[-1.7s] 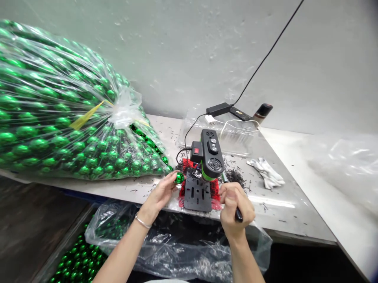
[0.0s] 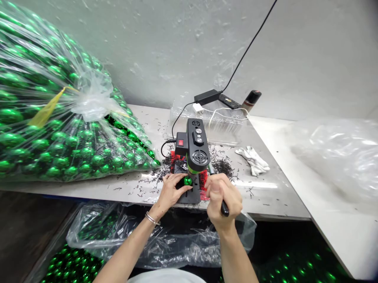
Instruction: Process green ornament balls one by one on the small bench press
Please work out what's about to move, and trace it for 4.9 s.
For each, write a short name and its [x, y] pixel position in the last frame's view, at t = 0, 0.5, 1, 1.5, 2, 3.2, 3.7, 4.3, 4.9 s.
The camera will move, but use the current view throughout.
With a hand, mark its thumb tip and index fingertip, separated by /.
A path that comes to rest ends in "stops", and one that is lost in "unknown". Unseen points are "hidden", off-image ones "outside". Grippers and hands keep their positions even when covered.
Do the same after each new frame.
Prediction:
press lever with black grip: [223, 206] [209, 212] [207, 211] [227, 203] [219, 208] [221, 192] stops
shiny green ornament ball: [188, 182] [189, 182] [188, 181] [186, 197] hidden hidden hidden hidden hidden
shiny green ornament ball: hidden hidden hidden hidden [156, 165] [156, 165] [157, 162] [154, 161] [161, 184]
left hand: [191, 186]/[189, 177] [192, 187]/[190, 178] [193, 187]/[190, 178] [187, 204]/[189, 191] [152, 154]/[153, 155] [173, 204]/[174, 188] [159, 163]/[157, 166] [157, 165]/[157, 158] [158, 183]/[165, 177]
right hand: [212, 185]/[208, 200] [206, 198]/[199, 203] [204, 200]/[197, 203] [216, 179]/[210, 196] [212, 186]/[207, 201] [221, 247]/[221, 231] unknown

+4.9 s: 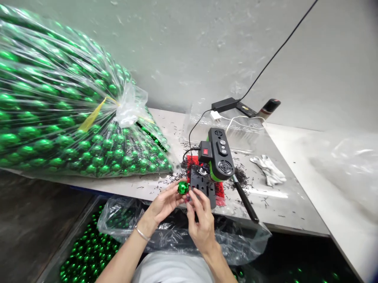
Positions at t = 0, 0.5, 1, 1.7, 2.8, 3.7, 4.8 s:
press lever with black grip: [246, 203] [246, 203] [246, 203] [243, 218] [254, 210] [245, 217] [246, 202]
shiny green ornament ball: [183, 188] [190, 186] [202, 187] [204, 187] [202, 199] hidden hidden
left hand: [181, 187]/[186, 181] [190, 185]/[190, 181] [204, 190]/[203, 183] [206, 190]/[204, 182] [205, 209]/[203, 190] [177, 169]/[176, 164] [210, 227]/[217, 204]
right hand: [192, 206]/[189, 190] [194, 211]/[189, 198] [211, 227]/[204, 218] [235, 201]/[226, 205] [240, 192]/[236, 205] [237, 196]/[230, 209] [213, 229]/[217, 220]

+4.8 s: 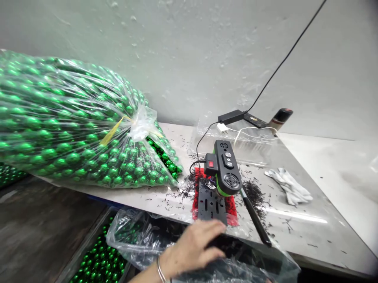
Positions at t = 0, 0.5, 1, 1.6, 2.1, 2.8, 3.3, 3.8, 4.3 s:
press lever with black grip: [256, 221] [256, 221] [256, 221] [256, 221] [256, 221] [256, 221] [256, 221] [256, 221] [247, 239]
shiny green ornament ball: hidden hidden [178, 184] [181, 200] [181, 203] [194, 203] [205, 203] [215, 202] [215, 202]
left hand: [219, 249]/[226, 222] [172, 168]/[175, 165] [184, 191]/[179, 180] [181, 205]/[173, 184] [175, 205]/[171, 187] [193, 201]/[193, 194] [206, 204]/[202, 196] [213, 205]/[212, 195] [213, 206]/[212, 195]

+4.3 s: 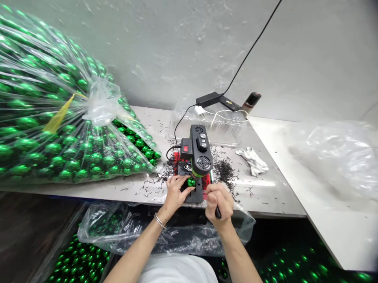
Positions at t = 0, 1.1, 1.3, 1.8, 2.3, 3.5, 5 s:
press lever with black grip: [217, 209] [229, 203] [224, 205] [222, 207] [222, 206] [209, 208] [222, 207]
shiny green ornament ball: [191, 182] [185, 205] [171, 237] hidden hidden hidden hidden
shiny green ornament ball: hidden hidden [155, 156] [157, 154] [178, 176] [191, 181] hidden
shiny green ornament ball: hidden hidden hidden hidden [160, 164] [160, 164] [172, 179]
left hand: [191, 186]/[190, 177] [192, 210]/[189, 192] [172, 186]/[172, 175] [161, 158]/[161, 152] [179, 177]/[180, 170] [193, 186]/[191, 178] [174, 178]/[175, 171]
right hand: [211, 194]/[205, 200] [218, 182]/[213, 196] [216, 186]/[211, 200] [215, 187]/[209, 201] [215, 186]/[209, 200] [206, 199]/[201, 202] [215, 188]/[208, 201]

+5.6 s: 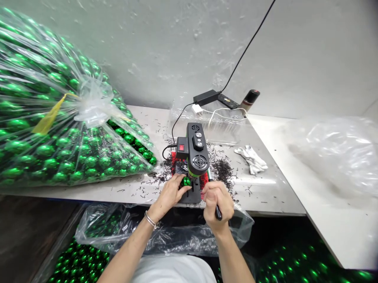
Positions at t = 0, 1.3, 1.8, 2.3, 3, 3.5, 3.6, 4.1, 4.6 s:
press lever with black grip: [217, 210] [208, 212] [220, 208] [219, 209] [223, 207] [228, 202] [227, 202] [218, 211] [209, 212]
shiny green ornament ball: [186, 182] [189, 183] [178, 230] hidden hidden hidden hidden hidden hidden
shiny green ornament ball: hidden hidden hidden [153, 160] [176, 181] [183, 179] [186, 181] [189, 183] [189, 183]
left hand: [189, 185]/[188, 177] [191, 186]/[189, 178] [179, 204]/[177, 185] [149, 157]/[149, 147] [175, 178]/[173, 176] [186, 183]/[182, 175] [187, 185]/[185, 175] [194, 187]/[190, 178] [193, 188]/[190, 178]
right hand: [209, 191]/[203, 202] [206, 198]/[200, 204] [211, 188]/[207, 202] [211, 190]/[205, 203] [213, 185]/[209, 200] [214, 179]/[210, 196] [214, 180]/[210, 196] [210, 192]/[204, 203] [206, 201]/[199, 204]

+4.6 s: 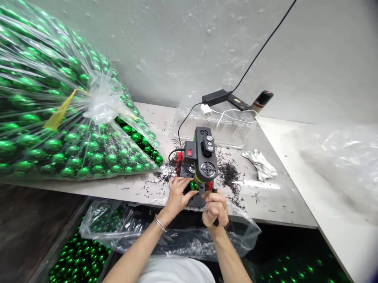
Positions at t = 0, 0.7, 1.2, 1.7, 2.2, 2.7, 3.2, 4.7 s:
press lever with black grip: [216, 219] [233, 214] [228, 214] [230, 215] [232, 215] [230, 217] [216, 220] [227, 216]
shiny green ornament ball: [194, 186] [185, 203] hidden hidden hidden hidden hidden hidden
shiny green ornament ball: [159, 160] [159, 160] [164, 168] [170, 177] [184, 181] [193, 185] [194, 186] hidden
left hand: [197, 190]/[195, 181] [188, 204]/[181, 181] [165, 161]/[164, 164] [171, 173]/[171, 170] [186, 182]/[184, 175] [194, 188]/[193, 180] [196, 190]/[193, 180] [164, 166]/[162, 161]
right hand: [213, 208]/[205, 209] [223, 193]/[218, 208] [220, 197]/[215, 211] [221, 195]/[215, 210] [222, 194]/[217, 208] [221, 197]/[215, 209] [213, 208]/[205, 209] [220, 197]/[213, 210]

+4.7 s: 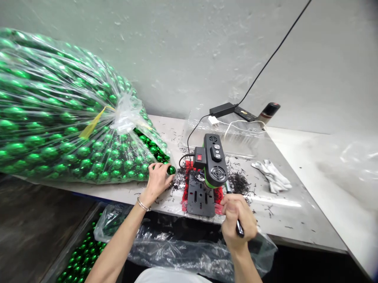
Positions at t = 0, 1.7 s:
press lever with black grip: [238, 226] [247, 212]
large clear bag of green balls: [66, 112] [38, 111]
left hand: [174, 173]/[173, 169] [145, 177]/[145, 181]

